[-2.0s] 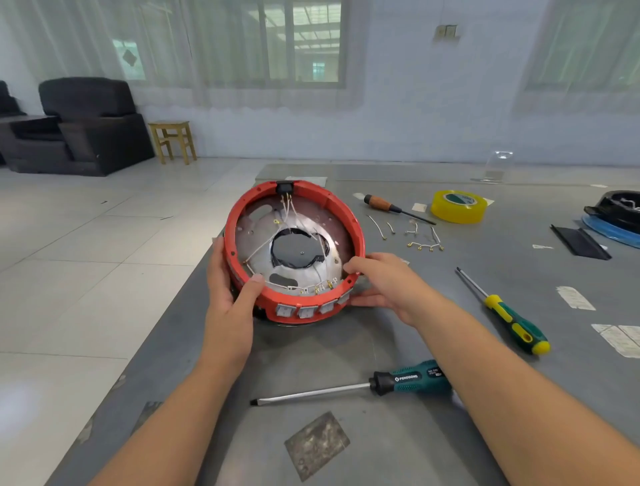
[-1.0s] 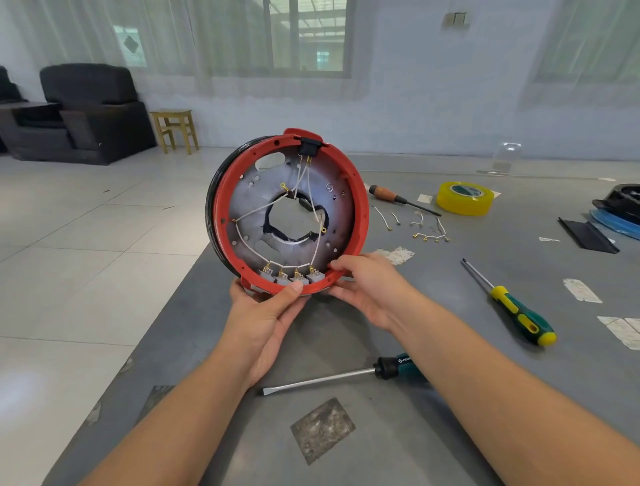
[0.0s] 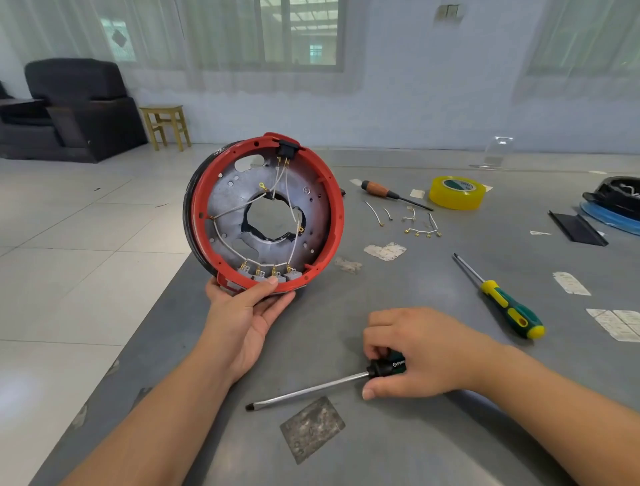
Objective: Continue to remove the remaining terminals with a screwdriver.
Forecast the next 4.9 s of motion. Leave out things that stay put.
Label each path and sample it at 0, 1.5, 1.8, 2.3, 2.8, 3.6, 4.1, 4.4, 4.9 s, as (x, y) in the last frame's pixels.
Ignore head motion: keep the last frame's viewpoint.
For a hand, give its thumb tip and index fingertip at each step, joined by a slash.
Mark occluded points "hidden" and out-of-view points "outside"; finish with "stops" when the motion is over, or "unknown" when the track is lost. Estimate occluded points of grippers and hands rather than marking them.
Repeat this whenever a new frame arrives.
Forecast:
red round appliance housing with wiring: (265, 214) (286, 215) (287, 215) (273, 209) (291, 212) (284, 214) (280, 214) (274, 213) (271, 214)
teal-handled flathead screwdriver: (368, 373) (379, 294) (378, 294) (369, 301) (382, 300) (373, 306) (367, 312) stops
left hand: (279, 281)/(246, 265) (272, 291)/(248, 249) (274, 290)/(250, 249) (269, 284)/(245, 253) (275, 290)/(253, 251) (274, 291)/(251, 254) stops
right hand: (362, 390)/(377, 357) (380, 288)/(380, 296) (381, 286)/(388, 303) (373, 296)/(379, 318) (383, 291)/(396, 313) (372, 300)/(380, 316) (371, 307)/(378, 325) stops

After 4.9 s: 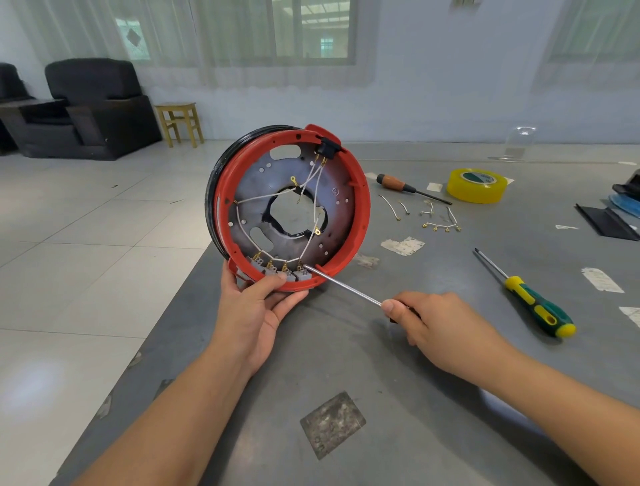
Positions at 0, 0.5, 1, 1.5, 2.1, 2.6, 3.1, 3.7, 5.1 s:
red round appliance housing with wiring: (288, 208) (289, 210) (292, 210) (303, 212) (283, 209) (310, 213) (300, 209) (303, 206) (280, 200)
left hand: (288, 281)/(264, 252) (277, 274)/(261, 253) (277, 286)/(270, 269) (284, 288)/(268, 263) (278, 283)/(269, 265) (289, 289)/(276, 261) (283, 285)/(274, 264) (283, 285)/(274, 263) (274, 279)/(267, 261)
right hand: (393, 299)/(395, 322) (385, 314)/(385, 311) (385, 308)/(384, 306) (384, 307)/(384, 306) (371, 317)/(375, 317) (389, 304)/(389, 306) (384, 315)/(385, 318) (386, 307)/(388, 309) (372, 318)/(375, 322)

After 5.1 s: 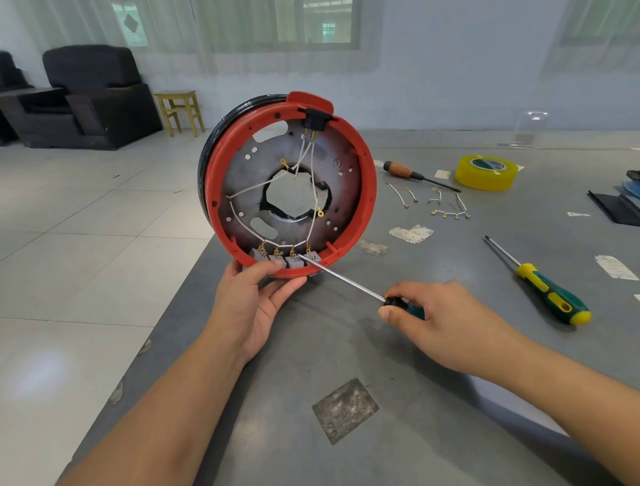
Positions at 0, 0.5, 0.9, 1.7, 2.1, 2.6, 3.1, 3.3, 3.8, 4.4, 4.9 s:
red round appliance housing with wiring: (288, 186) (330, 192) (326, 194) (319, 195) (316, 195) (323, 195) (312, 192) (309, 190) (301, 186) (295, 186) (295, 186)
teal-handled flathead screwdriver: (386, 301) (412, 293) (411, 292) (402, 297) (397, 301) (401, 296) (390, 307) (387, 310) (380, 310) (369, 308) (376, 305)
left hand: (282, 267)/(275, 248) (296, 275)/(290, 249) (296, 273)/(290, 252) (292, 270)/(285, 252) (292, 269)/(281, 246) (296, 271)/(279, 242) (293, 270)/(280, 247) (292, 268)/(276, 247) (287, 263)/(272, 242) (286, 261)/(271, 243) (284, 262)/(267, 242)
right hand: (383, 305)/(386, 310) (408, 290)/(410, 306) (406, 291)/(409, 304) (399, 305)/(400, 300) (394, 307)/(399, 302) (395, 296)/(400, 307) (386, 310)/(392, 319) (383, 314)/(387, 317) (376, 315)/(378, 313) (364, 312)/(367, 321) (373, 311)/(373, 312)

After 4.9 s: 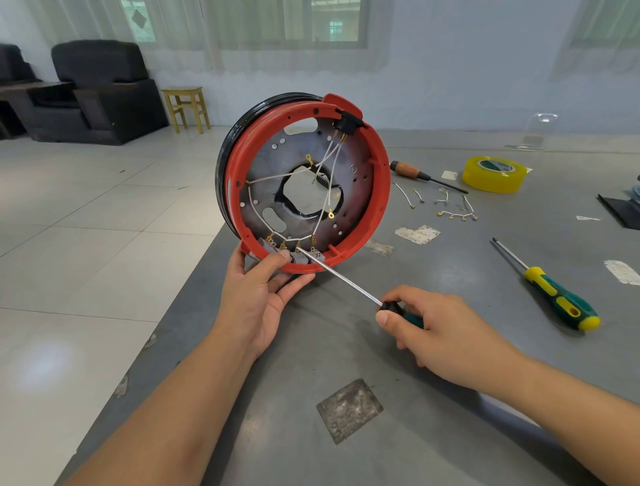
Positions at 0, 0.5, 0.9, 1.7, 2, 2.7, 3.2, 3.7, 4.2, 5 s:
red round appliance housing with wiring: (303, 183) (301, 183) (299, 184) (310, 188) (314, 190) (285, 188) (283, 187) (286, 187) (290, 186) (300, 187)
teal-handled flathead screwdriver: (383, 305) (405, 271) (403, 238) (385, 242) (389, 241) (389, 240) (384, 255) (393, 269) (392, 261) (391, 259)
left hand: (291, 259)/(274, 239) (294, 259)/(287, 245) (295, 262)/(294, 251) (308, 264)/(306, 254) (309, 257)/(307, 256) (284, 251)/(271, 247) (280, 248)/(270, 240) (280, 252)/(270, 239) (285, 259)/(271, 242) (290, 263)/(277, 240)
right hand: (380, 310)/(380, 312) (388, 286)/(404, 282) (364, 246)/(384, 258) (345, 252)/(348, 254) (350, 253)/(354, 254) (370, 257)/(370, 255) (392, 278)/(387, 252) (420, 283)/(412, 265) (421, 273)/(411, 259) (419, 269)/(411, 258)

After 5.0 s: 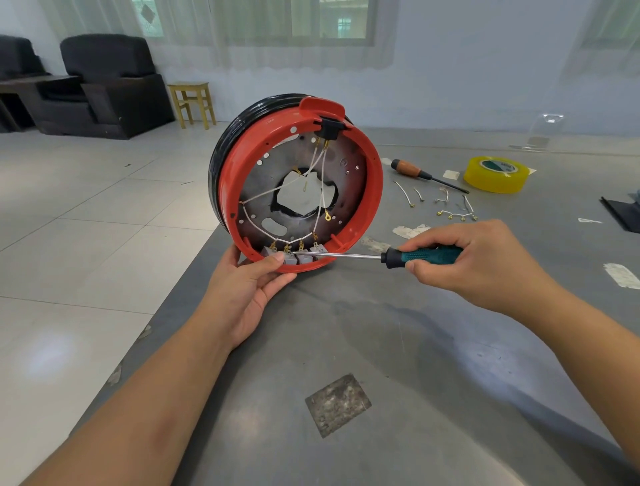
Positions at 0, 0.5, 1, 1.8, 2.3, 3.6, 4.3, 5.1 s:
red round appliance housing with wiring: (296, 184) (277, 179) (257, 176) (268, 179) (284, 186) (313, 189) (318, 195) (281, 184)
teal-handled flathead screwdriver: (383, 258) (374, 270) (359, 278) (367, 274) (366, 275) (398, 225) (400, 227) (393, 245)
left hand: (284, 259)/(272, 236) (277, 254)/(263, 239) (267, 250)/(254, 239) (272, 251)/(263, 239) (278, 251)/(260, 237) (306, 262)/(318, 257) (302, 271)/(301, 258) (274, 251)/(266, 242)
right hand: (411, 268)/(403, 257) (399, 283)/(391, 274) (384, 297)/(379, 283) (390, 289)/(382, 275) (398, 285)/(385, 278) (359, 236)/(363, 238) (366, 240)/(367, 241) (391, 264)/(377, 252)

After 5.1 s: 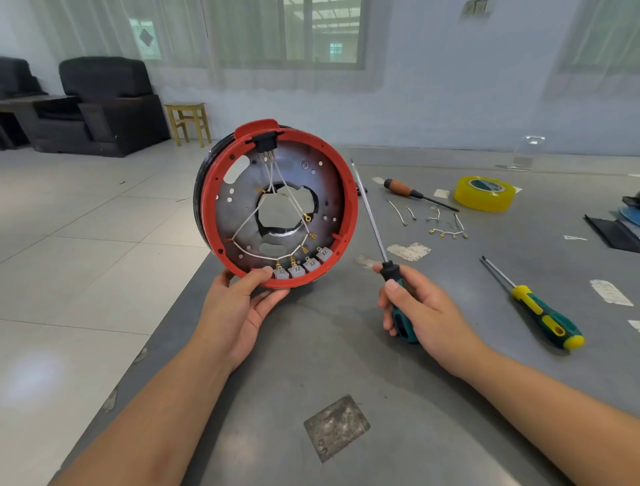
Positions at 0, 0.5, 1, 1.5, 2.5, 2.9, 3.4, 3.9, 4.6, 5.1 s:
red round appliance housing with wiring: (277, 204) (276, 204) (282, 204) (298, 205) (287, 209) (277, 207) stops
teal-handled flathead screwdriver: (387, 264) (383, 288) (391, 283) (387, 280) (379, 291) (372, 299) (364, 315) (358, 317) (387, 307) (406, 300)
left hand: (271, 271)/(263, 261) (269, 270)/(258, 260) (275, 275)/(261, 261) (281, 282)/(269, 264) (280, 281)/(267, 263) (277, 277)/(262, 262) (276, 276)/(258, 261) (275, 275)/(260, 263) (273, 271)/(259, 257) (271, 268)/(241, 247)
right hand: (385, 282)/(372, 271) (392, 303)/(391, 286) (406, 293)/(395, 277) (406, 287)/(394, 274) (394, 295)/(384, 289) (386, 307)/(380, 296) (375, 326)/(377, 320) (368, 328)/(372, 325) (401, 318)/(394, 310) (418, 309)/(411, 294)

